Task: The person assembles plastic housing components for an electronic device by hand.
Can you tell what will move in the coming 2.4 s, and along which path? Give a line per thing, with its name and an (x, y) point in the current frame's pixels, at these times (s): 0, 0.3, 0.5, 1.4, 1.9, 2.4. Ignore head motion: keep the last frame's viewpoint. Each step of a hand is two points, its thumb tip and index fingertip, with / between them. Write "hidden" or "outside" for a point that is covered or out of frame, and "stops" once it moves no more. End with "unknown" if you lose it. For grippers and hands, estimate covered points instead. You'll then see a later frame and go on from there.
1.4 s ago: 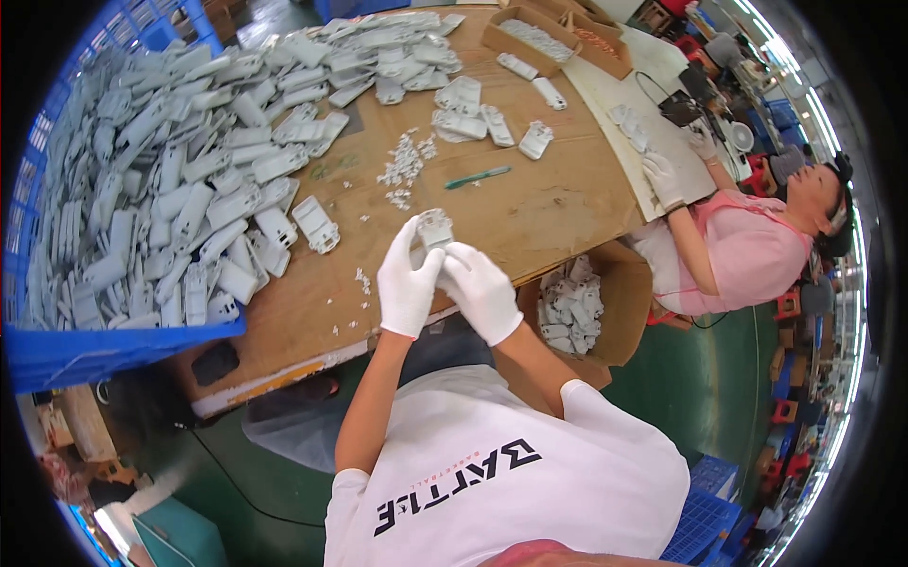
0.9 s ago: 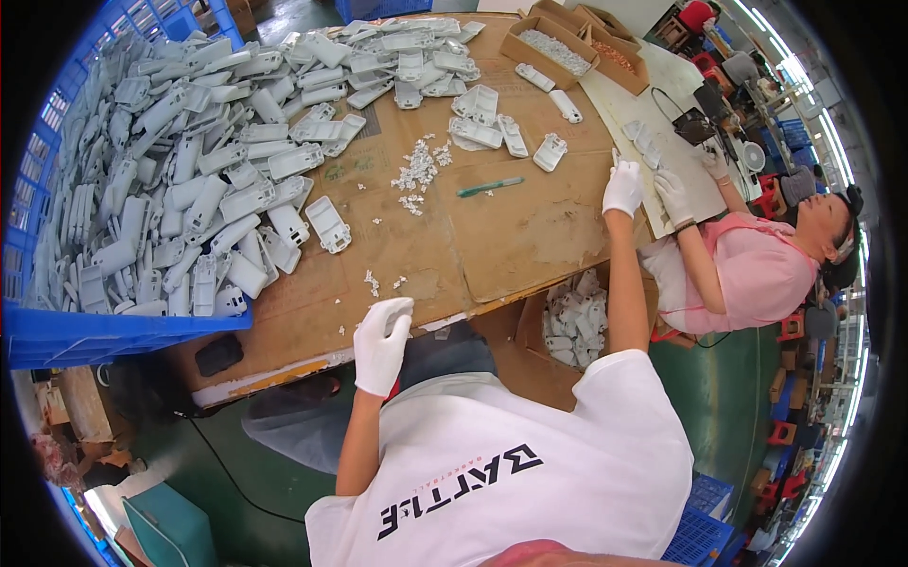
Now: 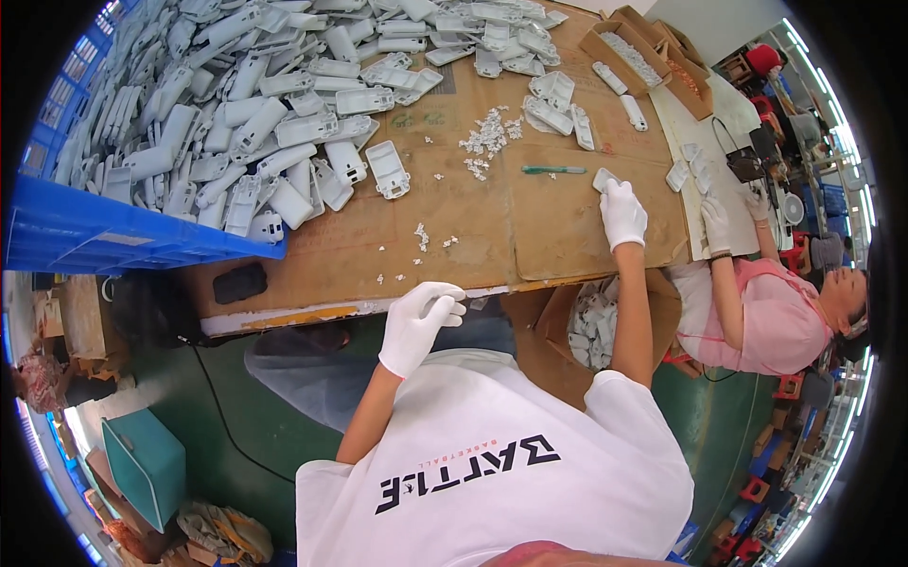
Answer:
white plastic housing shell: (604, 181) (508, 243) (428, 301) (379, 274) (413, 279) (420, 269)
left hand: (443, 296)/(455, 292) (426, 288)/(442, 273) (427, 294)/(435, 275) (396, 281)/(399, 268) (427, 264)/(421, 257) (429, 269)/(422, 253)
right hand: (604, 195)/(610, 193) (525, 263)/(527, 261) (455, 319)/(455, 313) (453, 246)/(454, 243) (449, 256)/(440, 252) (431, 255)/(428, 253)

